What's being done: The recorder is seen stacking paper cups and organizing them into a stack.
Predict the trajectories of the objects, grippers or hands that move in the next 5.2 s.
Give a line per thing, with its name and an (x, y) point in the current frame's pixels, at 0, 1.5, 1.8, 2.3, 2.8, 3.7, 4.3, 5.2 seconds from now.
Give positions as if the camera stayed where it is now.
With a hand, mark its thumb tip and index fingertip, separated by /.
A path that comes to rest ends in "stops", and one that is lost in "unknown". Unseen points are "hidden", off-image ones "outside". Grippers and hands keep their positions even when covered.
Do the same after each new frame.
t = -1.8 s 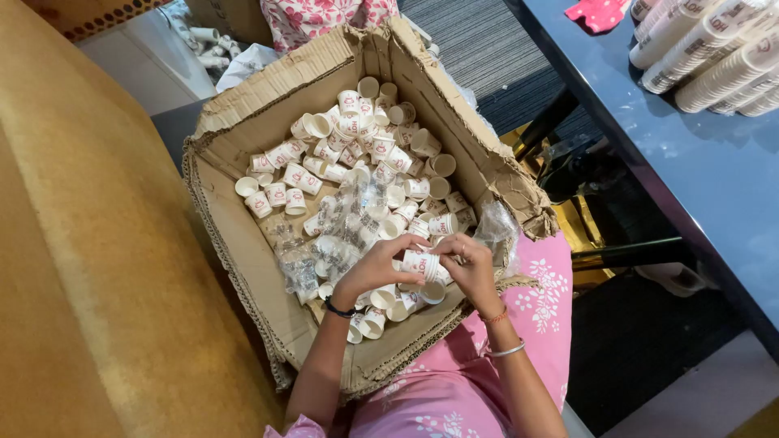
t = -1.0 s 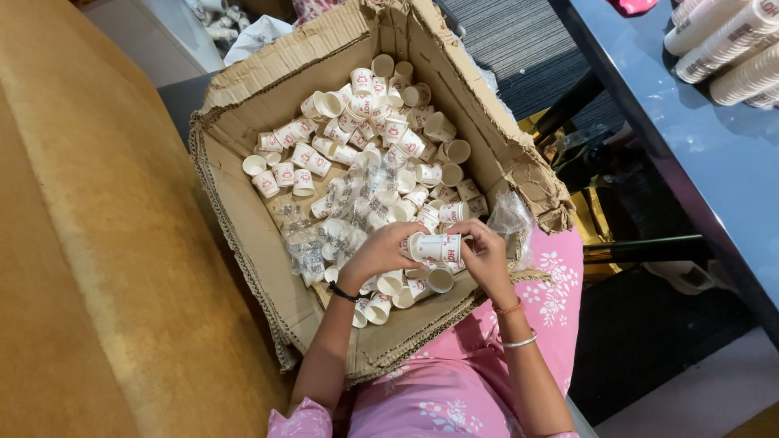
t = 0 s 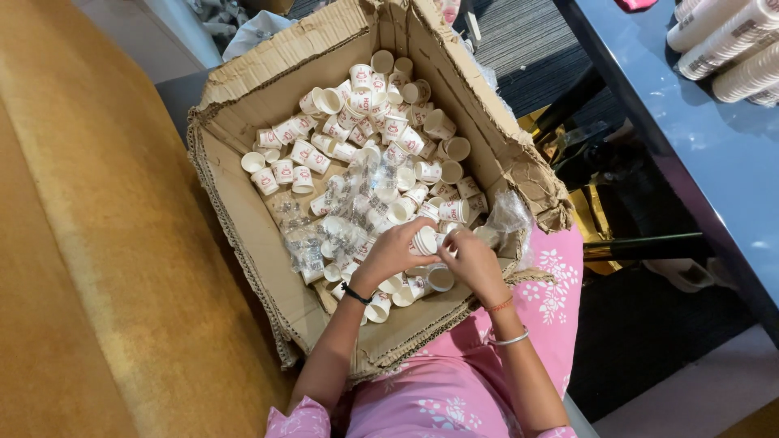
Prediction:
tall stack of white paper cups: (422, 241) (427, 248) (403, 236) (410, 244) (406, 234) (415, 239) (419, 244) (396, 217)
left hand: (438, 262)/(436, 225) (445, 270)/(444, 222) (418, 250)/(415, 224) (418, 259)/(422, 223) (419, 253)/(424, 204) (429, 257)/(428, 213) (435, 261)/(441, 213) (412, 224)/(399, 204)
right hand: (440, 248)/(450, 247) (439, 240)/(439, 236) (453, 252)/(441, 249) (447, 253)/(446, 250) (460, 222)/(463, 211) (461, 228)/(458, 223) (448, 232)/(450, 230) (428, 276)/(414, 266)

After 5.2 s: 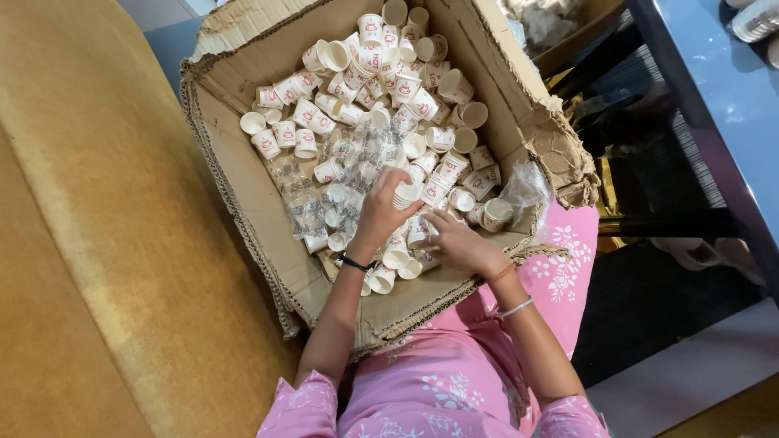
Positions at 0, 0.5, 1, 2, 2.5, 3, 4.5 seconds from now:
tall stack of white paper cups: (404, 195) (416, 214) (425, 221) (428, 210) (404, 193) (408, 204) (386, 186)
few nested white paper cups: (420, 230) (449, 215) (451, 222) (461, 208) hidden hidden hidden
short stack of white paper cups: hidden hidden hidden hidden (436, 242) (421, 239) (430, 225)
left hand: (421, 203)/(408, 181) (423, 226)/(432, 178) (433, 234)/(448, 186) (431, 226)/(434, 191) (409, 208)/(408, 173) (411, 221)/(414, 184) (395, 194)/(380, 163)
right hand: (436, 256)/(421, 246) (466, 207)/(470, 200) (463, 210)/(464, 206) (478, 198)/(476, 190) (430, 252)/(424, 236) (425, 262)/(418, 243) (439, 212)/(439, 206)

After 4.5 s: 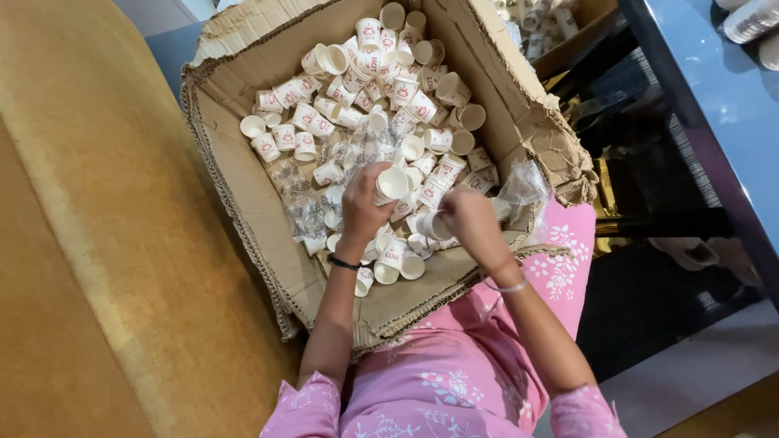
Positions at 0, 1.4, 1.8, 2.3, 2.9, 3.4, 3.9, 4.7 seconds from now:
tall stack of white paper cups: (389, 186) (422, 212) (428, 215) (431, 213) (434, 210) (417, 195) (408, 192) (427, 206)
short stack of white paper cups: (433, 225) (473, 220) (474, 218) (479, 218) (481, 213) hidden hidden hidden
short stack of white paper cups: hidden (446, 235) (446, 235) (446, 235) (446, 235) (446, 235) (457, 232) (474, 226)
left hand: (399, 194)/(384, 164) (428, 225)/(436, 193) (431, 229)/(448, 189) (429, 231)/(441, 191) (426, 227)/(443, 186) (405, 216)/(420, 170) (406, 211)/(407, 165) (410, 214)/(434, 190)
right hand: (443, 212)/(443, 206) (491, 215)/(488, 207) (490, 212)/(488, 204) (496, 210)/(492, 201) (498, 204)/(492, 196) (453, 215)/(446, 202) (437, 240)/(441, 236) (490, 223)/(487, 215)

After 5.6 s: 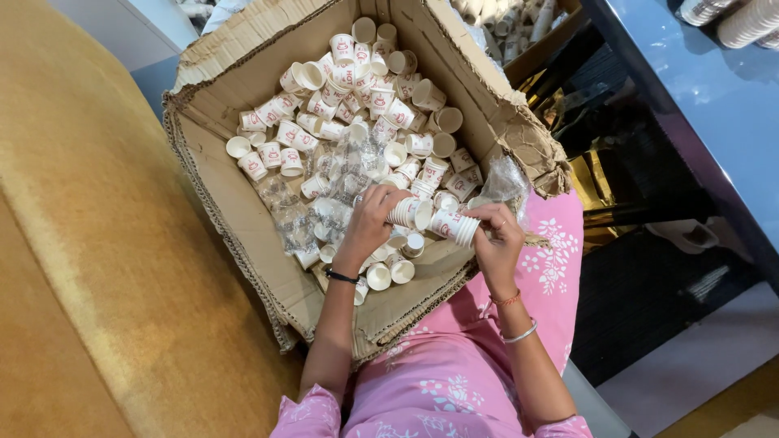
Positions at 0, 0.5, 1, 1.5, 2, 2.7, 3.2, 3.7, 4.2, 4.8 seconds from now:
tall stack of white paper cups: (409, 212) (410, 217) (412, 219) (411, 217) (410, 214) (411, 214) (407, 210) (413, 210) (421, 213) (443, 241)
short stack of white paper cups: hidden hidden hidden hidden hidden (452, 157) (449, 164) (466, 219) (478, 220) hidden
left hand: (385, 216)/(408, 194) (391, 221)/(415, 199) (390, 223)/(414, 200) (389, 221)/(411, 197) (386, 220)/(407, 196) (393, 227)/(404, 194) (388, 222)/(399, 190) (397, 222)/(408, 189) (395, 226)/(412, 193) (423, 237)/(448, 212)
right hand: (475, 225)/(469, 214) (470, 224)/(459, 212) (468, 225)/(457, 212) (474, 220)/(468, 212) (465, 217)/(455, 202) (459, 153)/(460, 150) (463, 152)/(464, 147) (483, 216)/(482, 209) (494, 213)/(491, 203) (466, 257)/(449, 216)

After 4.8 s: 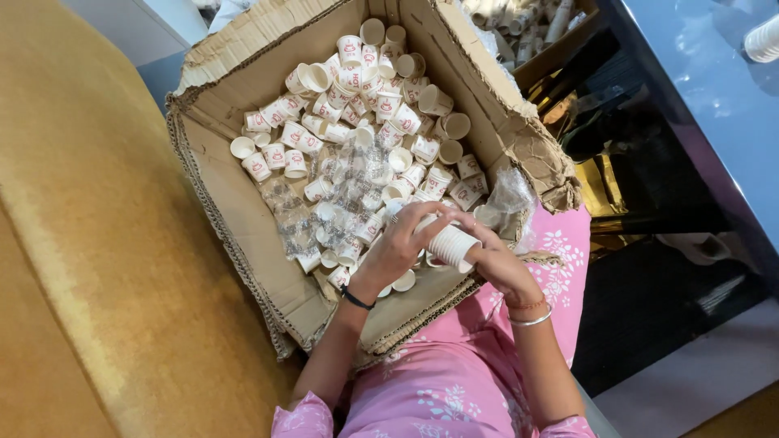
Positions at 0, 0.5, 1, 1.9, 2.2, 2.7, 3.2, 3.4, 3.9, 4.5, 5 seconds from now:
tall stack of white paper cups: (441, 240) (522, 257) (513, 260) (477, 263) (482, 266) (462, 262) (461, 246) (456, 238) (455, 228) (455, 236) (459, 250)
clear printed plastic sleeve: hidden (373, 172) (378, 159) (447, 198) (447, 199) (454, 203) (435, 180) (422, 149) (417, 186) (446, 220) (462, 245)
left hand: (421, 236)/(446, 211) (413, 171)/(386, 143) (395, 181)/(398, 177) (422, 219)/(424, 218) (420, 217)/(421, 218) (414, 212)/(418, 211) (419, 223)/(417, 220) (441, 236)/(439, 234) (440, 248)/(439, 247) (475, 289)/(471, 284) (462, 288)/(457, 218)
right hand: (463, 257)/(448, 215) (542, 241)/(518, 241) (561, 286)/(525, 242) (499, 279)/(478, 249) (523, 291)/(475, 242) (494, 266)/(456, 235) (482, 251)/(469, 226) (464, 252)/(467, 226) (459, 248)/(472, 218) (451, 257)/(465, 226) (479, 242)/(481, 232)

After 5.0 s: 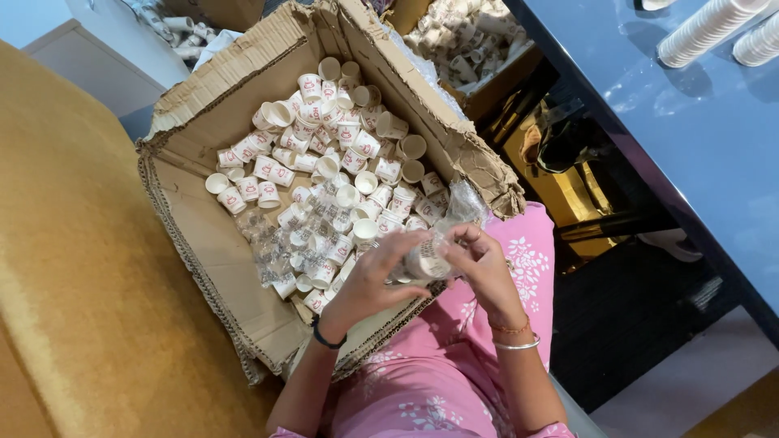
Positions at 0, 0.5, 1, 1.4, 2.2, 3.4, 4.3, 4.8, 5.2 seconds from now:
tall stack of white paper cups: (422, 262) (422, 253) (414, 254) (498, 244) outside (651, 63) stops
clear printed plastic sleeve: (425, 257) (427, 250) (420, 255) (505, 244) outside (651, 63) stops
bunch of clear plastic sleeves: (296, 231) (296, 231) (296, 231) (296, 231) (296, 231) (296, 231) (356, 268) (350, 253) (347, 270)
left hand: (429, 299)/(415, 231) (436, 273)/(421, 238) (392, 252)/(384, 241) (450, 266)/(453, 250) (417, 243)/(424, 235) (331, 238)/(314, 222) (306, 226)/(260, 217) (328, 248)/(318, 249) (318, 246)/(315, 242)
right hand: (444, 251)/(445, 242) (444, 260)/(438, 252) (464, 280)/(471, 234) (467, 271)/(506, 223) (667, 71)/(690, 77) (667, 60)/(651, 84) (406, 243)/(408, 234) stops

